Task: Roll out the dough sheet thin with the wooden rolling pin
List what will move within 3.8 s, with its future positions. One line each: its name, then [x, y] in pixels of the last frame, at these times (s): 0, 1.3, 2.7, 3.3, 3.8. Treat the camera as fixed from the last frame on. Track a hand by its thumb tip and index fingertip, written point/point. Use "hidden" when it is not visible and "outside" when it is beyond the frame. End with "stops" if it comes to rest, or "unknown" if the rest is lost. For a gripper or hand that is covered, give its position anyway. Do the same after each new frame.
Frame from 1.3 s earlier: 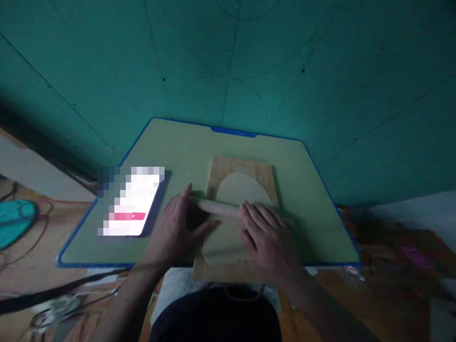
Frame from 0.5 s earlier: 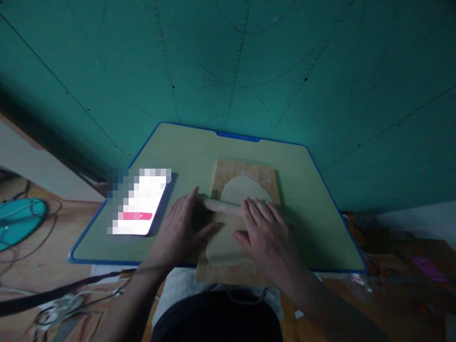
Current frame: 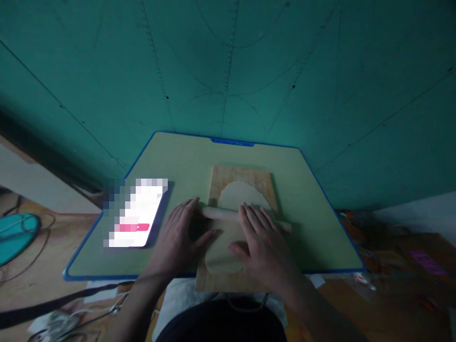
left hand: [213, 229]/[200, 200] [207, 225]/[197, 196] [187, 219]/[182, 215] [213, 237]/[187, 194] [209, 234]/[189, 196]
right hand: [229, 239]/[237, 207] [224, 247]/[236, 207] [237, 241]/[235, 212] [243, 244]/[236, 214] [237, 246]/[231, 216]

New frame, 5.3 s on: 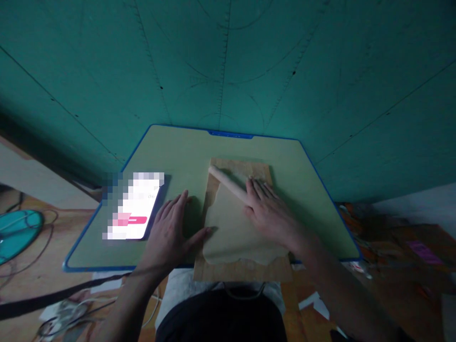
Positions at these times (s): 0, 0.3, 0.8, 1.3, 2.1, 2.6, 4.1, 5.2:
wooden rolling pin: [244, 196] [245, 196] [243, 194] [244, 194] [242, 208] [240, 207] [264, 187] [268, 188]
left hand: [208, 227]/[191, 192] [208, 227]/[191, 194] [207, 225]/[199, 200] [208, 225]/[200, 202] [210, 228]/[194, 200] stops
right hand: [243, 213]/[237, 184] [240, 211]/[238, 184] [235, 209]/[234, 184] [235, 205]/[235, 178] [260, 216]/[246, 207] [225, 207]/[228, 186] [251, 213]/[241, 204] [249, 222]/[244, 205]

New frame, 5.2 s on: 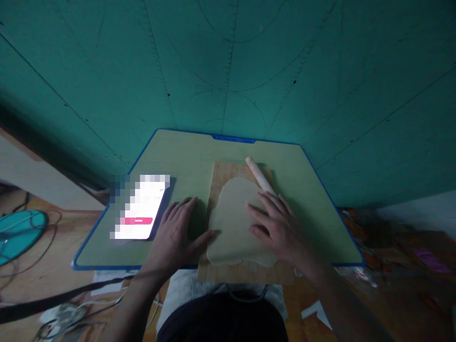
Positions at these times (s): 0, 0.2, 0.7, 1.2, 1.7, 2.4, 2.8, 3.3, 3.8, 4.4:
wooden rolling pin: [269, 190] [269, 188] [271, 191] [264, 192] [247, 205] [253, 210] [245, 196] [258, 193] [267, 200] [266, 196]
right hand: [251, 224]/[246, 207] [245, 221]/[242, 202] [252, 230]/[247, 212] [271, 204]/[256, 183] [252, 208]/[235, 202] [257, 213]/[244, 206] [248, 199]/[235, 193] [264, 196]/[253, 190] [242, 226]/[235, 213] [259, 211]/[252, 193]

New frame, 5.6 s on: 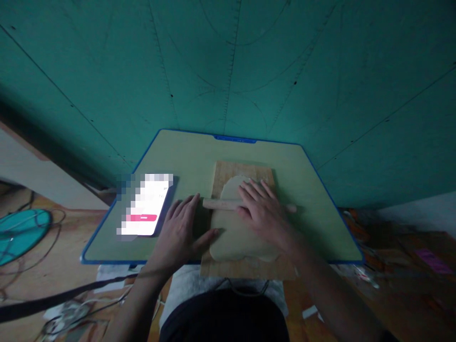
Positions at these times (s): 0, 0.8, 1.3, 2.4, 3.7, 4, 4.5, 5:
wooden rolling pin: [249, 206] [249, 209] [250, 216] [248, 198] [259, 216] [262, 192] [248, 184] [250, 201]
left hand: [218, 230]/[202, 196] [214, 227]/[207, 205] [212, 225]/[207, 211] [211, 227]/[203, 200] stops
right hand: [238, 206]/[236, 189] [231, 220]/[237, 193] [230, 239]/[234, 207] [229, 197]/[235, 174] [260, 217]/[258, 203] [260, 187]/[260, 174] [246, 180]/[242, 171] [239, 219]/[245, 191]

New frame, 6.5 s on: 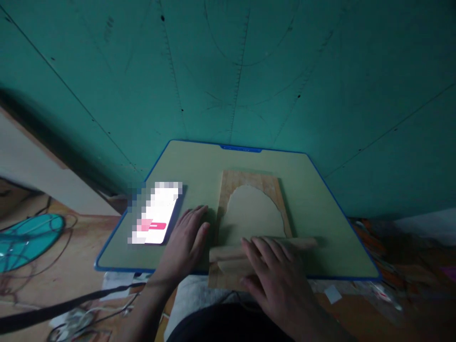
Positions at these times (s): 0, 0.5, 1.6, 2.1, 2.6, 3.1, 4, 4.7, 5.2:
wooden rolling pin: [264, 249] [255, 221] [255, 248] [254, 250] [257, 260] [258, 227] [254, 269] [252, 260] [255, 242]
left hand: [205, 224]/[209, 212] [192, 216]/[199, 217] [196, 218]/[204, 223] [199, 219]/[206, 223] stops
right hand: [240, 274]/[240, 242] [229, 212]/[228, 199] [226, 273]/[220, 239] [229, 280]/[220, 245] [232, 304]/[224, 264] [252, 220]/[249, 202] [249, 308]/[239, 273] [238, 288]/[235, 250] [260, 244]/[248, 222]

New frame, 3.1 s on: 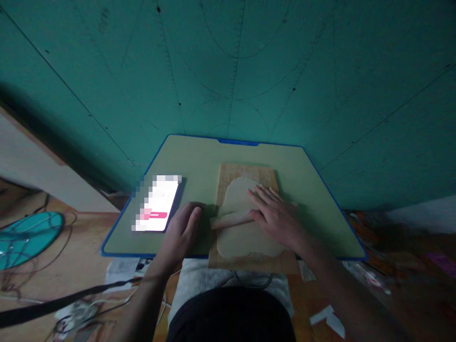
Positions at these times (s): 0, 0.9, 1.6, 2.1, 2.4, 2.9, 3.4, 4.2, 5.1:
wooden rolling pin: [255, 215] [251, 252] [250, 243] [253, 228] [244, 220] [240, 223] [244, 245] [243, 240] [240, 221]
right hand: [249, 209]/[247, 192] [246, 285]/[237, 255] [237, 269]/[233, 235] [256, 230]/[246, 211] [241, 218]/[232, 206] [241, 207]/[236, 193] [246, 255]/[239, 229] [247, 245]/[240, 217] [231, 216]/[236, 199]

